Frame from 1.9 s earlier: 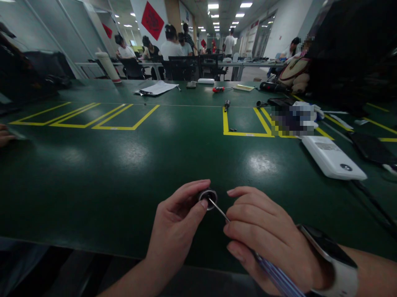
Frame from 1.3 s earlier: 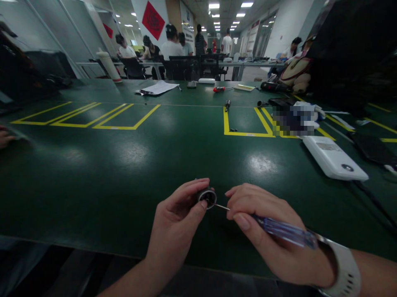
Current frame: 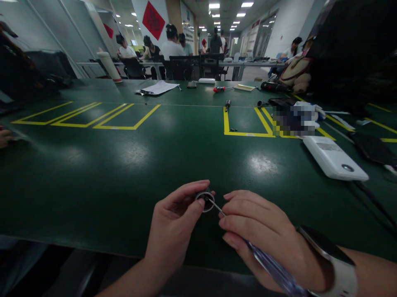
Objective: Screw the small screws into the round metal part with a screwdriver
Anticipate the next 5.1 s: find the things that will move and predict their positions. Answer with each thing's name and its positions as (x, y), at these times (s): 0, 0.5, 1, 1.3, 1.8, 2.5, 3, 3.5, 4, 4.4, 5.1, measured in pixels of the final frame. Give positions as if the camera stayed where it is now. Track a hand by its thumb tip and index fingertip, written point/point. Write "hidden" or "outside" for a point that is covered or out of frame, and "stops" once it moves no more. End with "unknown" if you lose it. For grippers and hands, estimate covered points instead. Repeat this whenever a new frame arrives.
round metal part: (205, 201) (204, 203) (204, 203) (204, 202) (204, 202) (184, 186) (185, 128) (193, 136) (190, 137) stops
purple-handled screwdriver: (253, 249) (251, 260) (251, 259) (253, 258) (250, 261) (264, 245) (211, 140) (209, 143) (210, 144) (210, 143) (206, 139)
left hand: (207, 199)/(208, 185) (206, 197)/(210, 188) (206, 198)/(208, 188) (206, 197)/(208, 187) (206, 198)/(208, 188) (198, 200)/(194, 175) (193, 133)/(190, 126) (199, 138)/(194, 134) (197, 140)/(192, 137) (197, 138)/(191, 135) (196, 141)/(193, 137)
right hand: (230, 238)/(221, 235) (226, 244)/(220, 243) (224, 240)/(219, 240) (226, 242)/(219, 240) (222, 242)/(218, 240) (236, 231)/(224, 228) (203, 140)/(200, 141) (202, 143)/(198, 142) (202, 145)/(198, 143) (203, 144)/(197, 142) (197, 140)/(194, 138)

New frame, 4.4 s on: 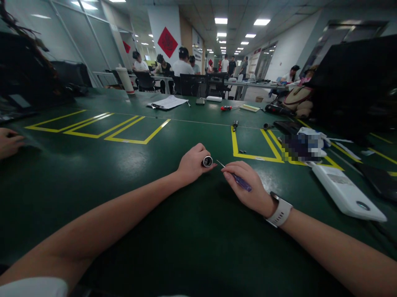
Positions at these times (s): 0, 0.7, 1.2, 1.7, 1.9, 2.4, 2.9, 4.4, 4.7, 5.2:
round metal part: (207, 162) (208, 164) (209, 166) (209, 166) (210, 166) (212, 170) stops
purple-handled screwdriver: (234, 176) (232, 173) (235, 171) (237, 173) (237, 172) (239, 173) (243, 174) (238, 178) stops
left hand: (215, 165)/(209, 160) (214, 167)/(211, 163) (215, 166)/(211, 167) (213, 166)/(211, 167) (213, 166)/(213, 168) (215, 169)/(214, 173) (213, 169)/(214, 171) (217, 171)/(215, 170) (215, 169)/(215, 170) (213, 170)/(215, 173)
right hand: (227, 176)/(221, 173) (222, 172)/(219, 169) (225, 167)/(221, 170) (228, 169)/(224, 170) (231, 167)/(226, 168) (233, 168)/(229, 171) (236, 170)/(234, 173) (227, 177)/(223, 179) (234, 173)/(224, 175) (235, 169)/(228, 174)

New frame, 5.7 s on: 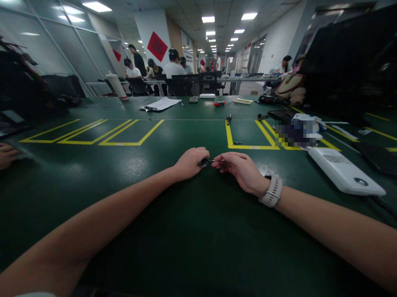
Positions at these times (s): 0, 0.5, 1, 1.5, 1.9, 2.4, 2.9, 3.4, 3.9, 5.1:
round metal part: (203, 163) (204, 162) (204, 163) (203, 162) (203, 162) (203, 162) (203, 162) (203, 160) (192, 146) (193, 171)
purple-handled screwdriver: (226, 162) (227, 161) (227, 163) (223, 163) (224, 162) (225, 162) (226, 161) (231, 160) (213, 173) (241, 191)
small dark screw: hidden hidden hidden hidden hidden hidden hidden (220, 181) hidden (217, 215)
left hand: (203, 162)/(205, 164) (203, 161)/(206, 164) (205, 162)/(206, 164) (204, 161)/(206, 162) (204, 161)/(205, 164) (204, 161)/(205, 163) (204, 160)/(205, 163) (203, 160)/(205, 161) (198, 148)/(194, 145) (196, 177)/(199, 163)
right hand: (221, 155)/(215, 160) (224, 154)/(218, 160) (224, 155)/(218, 162) (220, 157)/(213, 162) (220, 156)/(214, 162) (223, 154)/(217, 160) (223, 154)/(217, 160) (228, 152)/(223, 161) (208, 179)/(201, 170) (228, 184)/(230, 205)

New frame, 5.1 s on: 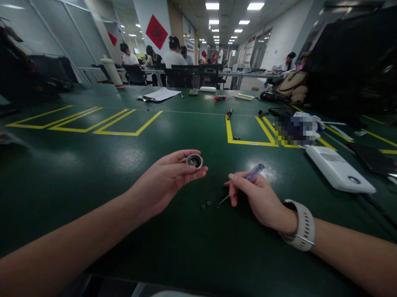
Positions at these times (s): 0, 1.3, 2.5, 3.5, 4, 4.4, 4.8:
round metal part: (194, 162) (206, 185) (195, 161) (207, 177) (206, 183) stops
purple-handled screwdriver: (242, 183) (241, 227) (242, 192) (239, 215) (238, 221) (235, 224) (234, 226)
small dark screw: (209, 203) (209, 203) (210, 204) (209, 179) hidden hidden hidden
left hand: (197, 168)/(200, 153) (212, 186)/(216, 177) (202, 169)/(198, 154) (212, 182)/(212, 170) (214, 183)/(214, 174) (214, 181)/(216, 172) (213, 183)/(216, 171)
right hand: (229, 175)/(231, 196) (226, 218)/(219, 219) (225, 187)/(227, 206) (224, 211)/(218, 211) (221, 214)/(217, 213) (219, 215)/(215, 213) (219, 216)/(214, 214)

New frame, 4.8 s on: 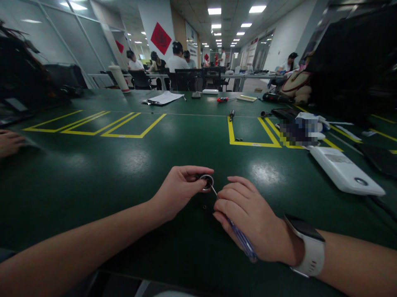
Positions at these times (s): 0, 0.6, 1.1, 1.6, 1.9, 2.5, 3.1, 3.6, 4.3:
round metal part: (207, 182) (199, 167) (200, 160) (205, 170) (210, 177) (208, 184) stops
purple-handled screwdriver: (233, 224) (241, 197) (239, 201) (249, 205) (243, 207) (240, 213) (237, 215) stops
small dark screw: (205, 207) (205, 207) (208, 208) (215, 180) (212, 177) hidden hidden hidden hidden
left hand: (213, 183)/(216, 172) (207, 172)/(206, 160) (203, 165)/(202, 155) (208, 172)/(207, 162) (213, 179)/(213, 169) (212, 182)/(217, 175) stops
right hand: (218, 215)/(214, 213) (225, 195)/(224, 211) (223, 195)/(228, 219) (231, 198)/(229, 205) (229, 204)/(223, 206) (224, 208)/(218, 210) (221, 211)/(216, 211) stops

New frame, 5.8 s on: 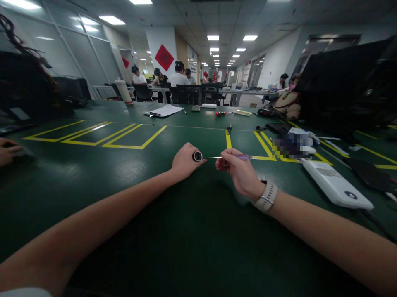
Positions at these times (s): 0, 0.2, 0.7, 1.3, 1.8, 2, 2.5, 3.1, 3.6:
round metal part: (197, 156) (196, 156) (198, 162) (198, 164) (198, 163) (199, 164) (198, 163) (197, 163) (199, 165)
purple-handled screwdriver: (231, 157) (227, 161) (225, 168) (222, 170) stops
left hand: (204, 161)/(199, 157) (203, 160)/(198, 157) (205, 165)/(199, 165) stops
right hand: (221, 154)/(222, 158) (220, 156)/(220, 161) (221, 164)/(215, 166) (216, 166)/(211, 169) (209, 170)/(205, 172) (209, 170)/(206, 173) (217, 165)/(211, 169) stops

